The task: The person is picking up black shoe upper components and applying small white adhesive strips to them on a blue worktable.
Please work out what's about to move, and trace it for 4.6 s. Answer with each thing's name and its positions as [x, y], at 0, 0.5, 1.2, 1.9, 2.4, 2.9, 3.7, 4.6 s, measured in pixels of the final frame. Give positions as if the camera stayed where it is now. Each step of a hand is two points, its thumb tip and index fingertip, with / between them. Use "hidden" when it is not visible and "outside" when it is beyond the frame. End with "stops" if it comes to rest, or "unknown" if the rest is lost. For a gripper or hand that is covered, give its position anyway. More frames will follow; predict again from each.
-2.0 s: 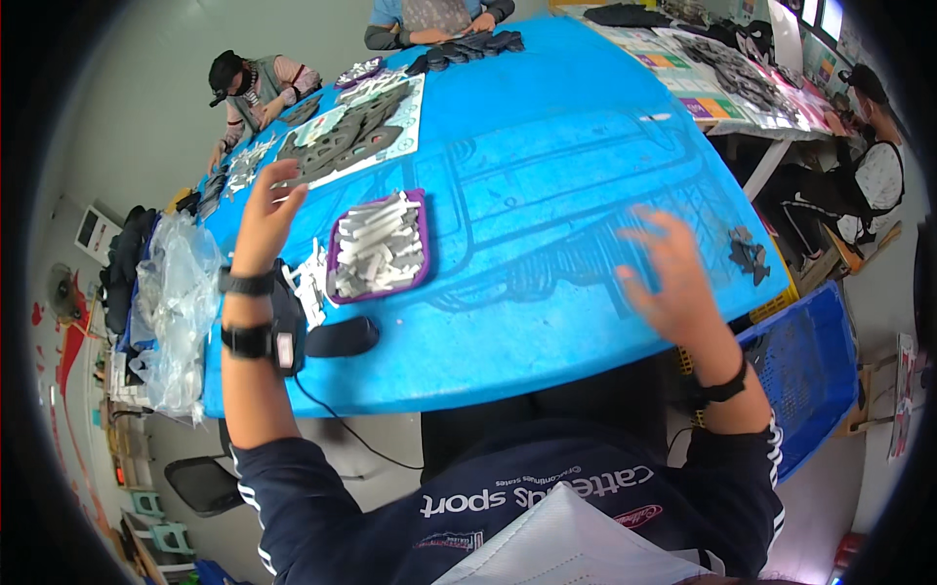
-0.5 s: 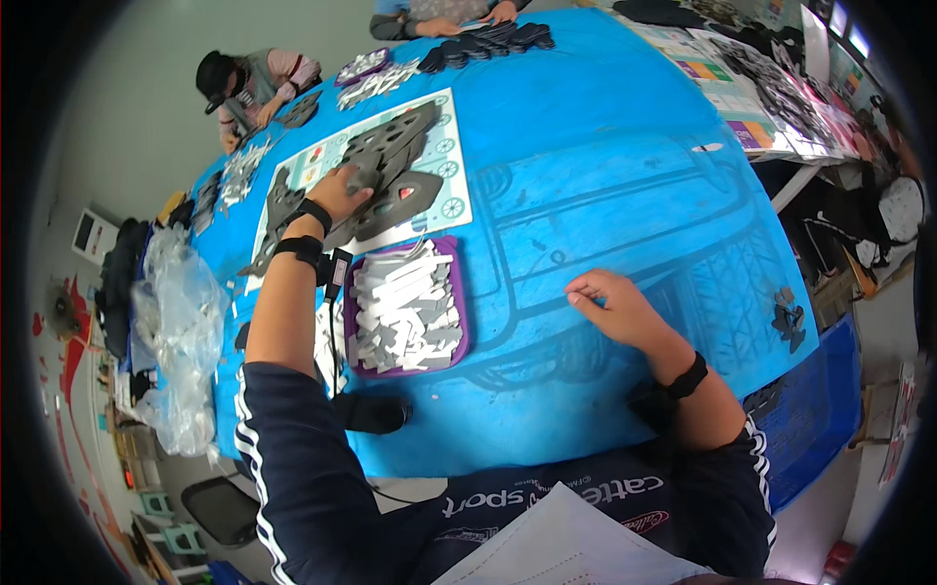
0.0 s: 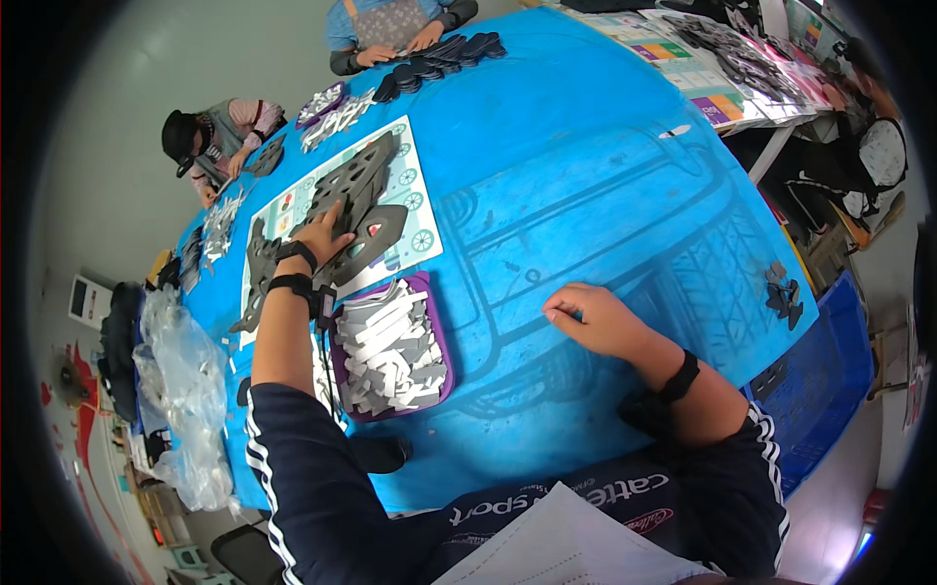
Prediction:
bunch of gray-black shoe uppers: [344, 202] [348, 201] [329, 211] [329, 206] [323, 200] [290, 171] [246, 128] [609, 230]
left hand: [348, 237]/[338, 197] [353, 247]/[345, 200] [344, 255]/[358, 201] [320, 264]/[311, 229] [294, 230]/[295, 220] [230, 201]/[231, 190] [183, 136]/[184, 114] [629, 281]/[640, 230]
right hand: [551, 316]/[549, 312] [551, 316]/[550, 312] [550, 319]/[549, 316] [550, 321]/[549, 317] [549, 321]/[548, 317] [549, 320]/[548, 318] [548, 315]/[546, 312] [710, 193]/[696, 184]

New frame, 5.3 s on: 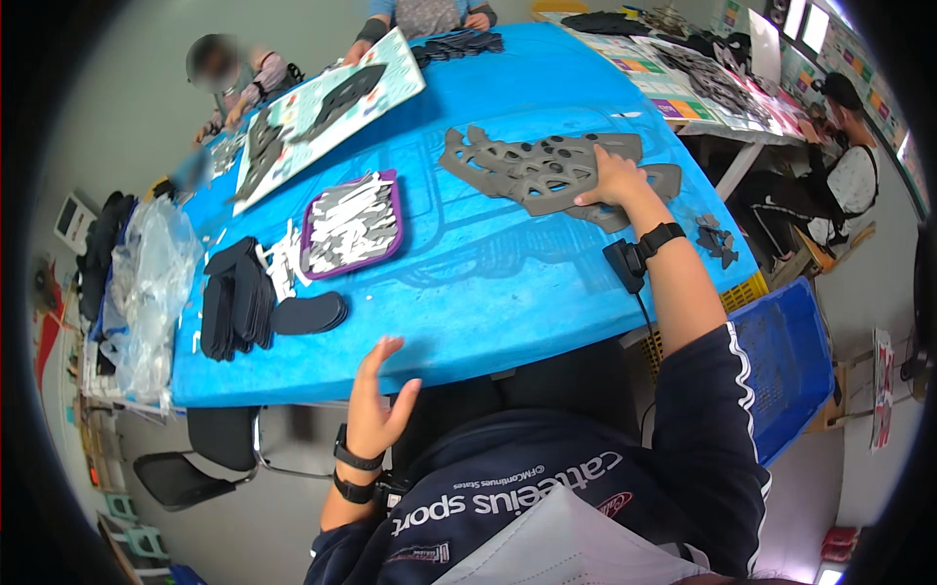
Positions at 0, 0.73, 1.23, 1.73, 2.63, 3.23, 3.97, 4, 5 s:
bunch of gray-black shoe uppers: [556, 173] [506, 170] stops
gray-black shoe upper with cutouts: [564, 161] [602, 118] [405, 310] [520, 297] [609, 198] [560, 222] [434, 323] [433, 323] [447, 330]
short white adhesive strip: hidden hidden hidden hidden [350, 233] [479, 309] hidden hidden hidden
left hand: [415, 383]/[386, 335] [414, 382]/[374, 329] [409, 338]/[417, 306] [443, 321]/[425, 276] [346, 240]/[340, 234] [484, 348]/[478, 294] [450, 345]/[446, 330] stops
right hand: [577, 202]/[600, 148] [650, 175]/[657, 146] [533, 371]/[546, 279] [586, 297]/[585, 286] [643, 250]/[653, 229] [612, 274]/[637, 230] [513, 323]/[523, 313] [514, 325]/[524, 314] [517, 333]/[524, 327]

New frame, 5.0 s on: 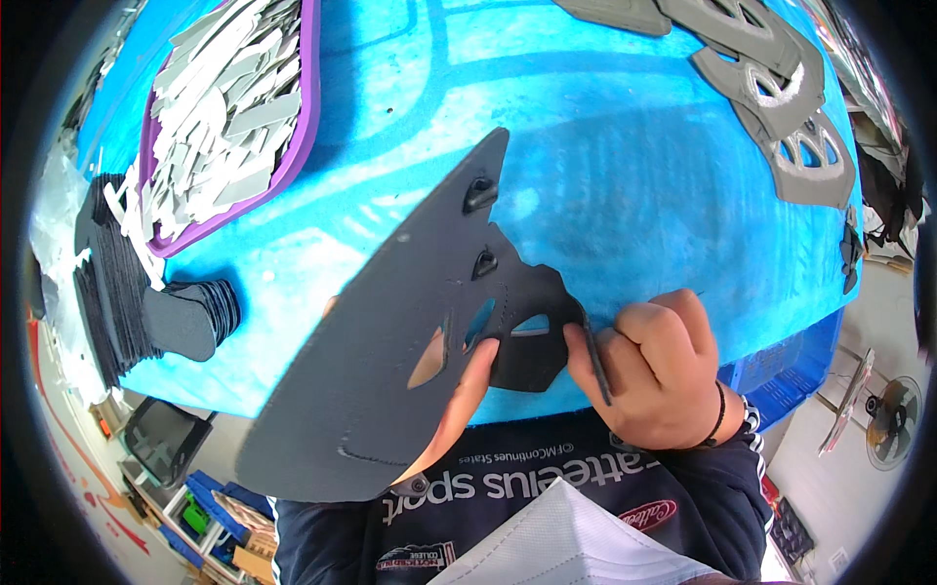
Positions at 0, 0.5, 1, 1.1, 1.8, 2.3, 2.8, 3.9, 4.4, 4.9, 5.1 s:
gray-black shoe upper with cutouts: [447, 322] [441, 334] [769, 133] [795, 134] [800, 139] [811, 152] [819, 164] [812, 158] [826, 164] [640, 233] [562, 289]
short white adhesive strip: hidden [608, 420] [811, 237] [820, 241] hidden hidden hidden [821, 242] [836, 297] [788, 322] [763, 334]
long white adhesive strip: hidden hidden hidden hidden hidden hidden hidden [509, 392] [506, 357] [499, 389] [495, 407]
left hand: [458, 350]/[453, 316] [510, 425]/[493, 366] [224, 108]/[222, 65] [249, 89]/[245, 56] [212, 66]/[211, 63] [206, 90]/[204, 86] [213, 90]/[213, 81] [419, 373]/[390, 343] [485, 344]/[468, 340] [484, 382]/[488, 362] [448, 532]/[402, 391]
right hand: [585, 338]/[606, 343] [579, 395]/[582, 376] [789, 219]/[794, 202] [797, 223]/[799, 203] [793, 220]/[786, 194] [789, 219]/[783, 197] [792, 223]/[787, 203] [799, 223]/[798, 202] [812, 282]/[815, 256] [768, 412]/[755, 342] [709, 414]/[719, 329]

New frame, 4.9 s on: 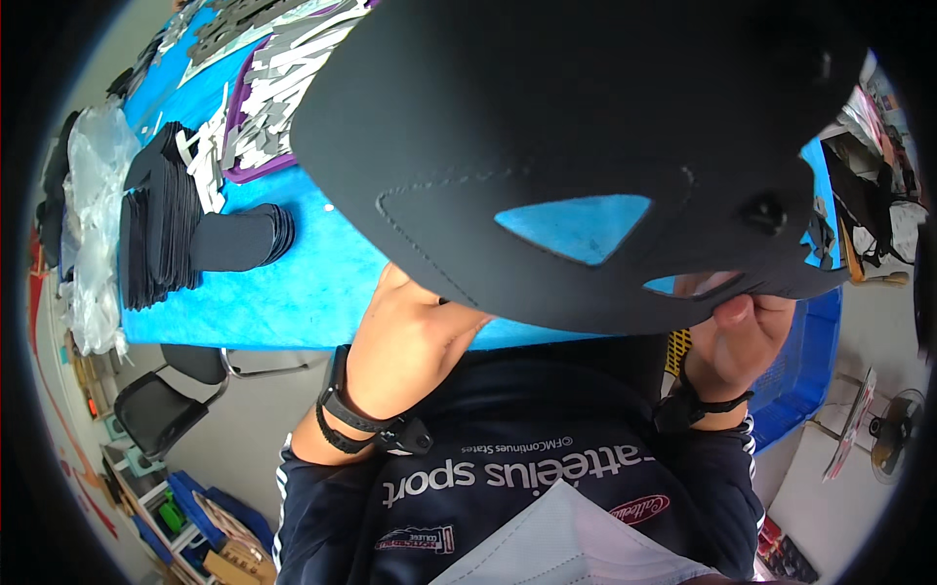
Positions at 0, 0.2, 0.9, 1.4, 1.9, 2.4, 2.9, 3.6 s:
gray-black shoe upper with cutouts: [600, 183] [547, 223] [509, 314] [510, 289] [512, 286] [509, 281] [507, 279] [547, 306]
short white adhesive strip: [738, 261] [715, 271] [614, 311] [604, 302] [604, 303] [597, 299] hidden hidden
long white adhesive strip: [500, 290] [497, 289] [505, 298] [510, 303] [507, 298] [504, 297] [504, 298] [539, 334]
left hand: [487, 328]/[492, 305] [447, 417]/[427, 279] [440, 357]/[405, 317] [423, 321]/[392, 237] [418, 319]/[401, 232] [413, 311]/[400, 228] [422, 311]/[413, 229] [472, 359]/[435, 320]
right hand: [729, 312]/[711, 269] [676, 317]/[673, 253] [594, 330]/[622, 313] [600, 302]/[624, 281] [606, 300]/[626, 278] [603, 297]/[622, 276] [598, 296]/[616, 282] [576, 345]/[590, 290]

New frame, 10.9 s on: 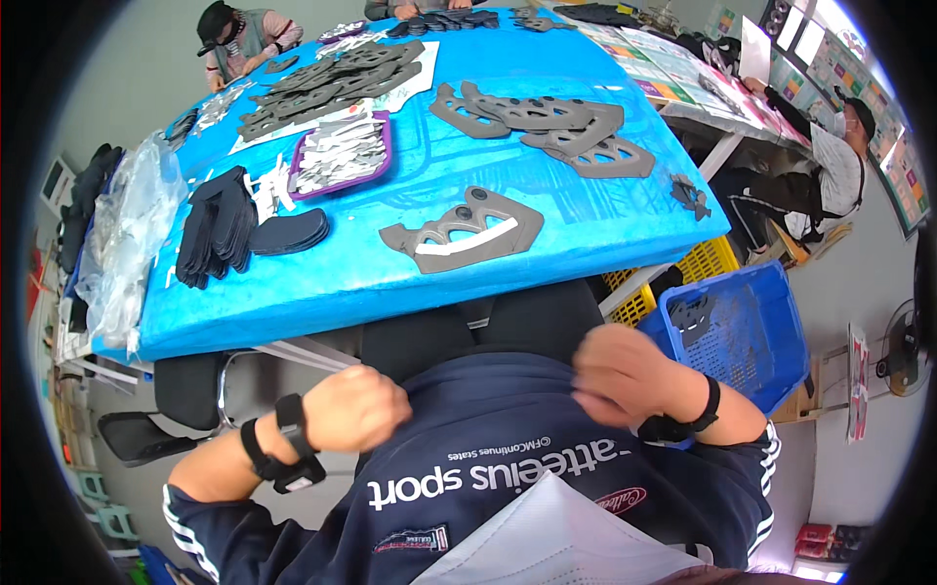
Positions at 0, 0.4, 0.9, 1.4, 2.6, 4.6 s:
black oblong pad with white backing: [288, 231] [288, 231] [288, 231] [288, 232] [443, 258] [449, 252]
left hand: [389, 446]/[392, 430] [366, 428]/[370, 425] [369, 392]/[363, 382] [296, 261]/[292, 219] [417, 313]/[387, 258] [412, 287]/[411, 266]
right hand: [597, 404]/[602, 395] [604, 404]/[606, 396] [573, 350]/[576, 336] [724, 454]/[775, 474] [497, 278]/[498, 202] [512, 261]/[499, 238]

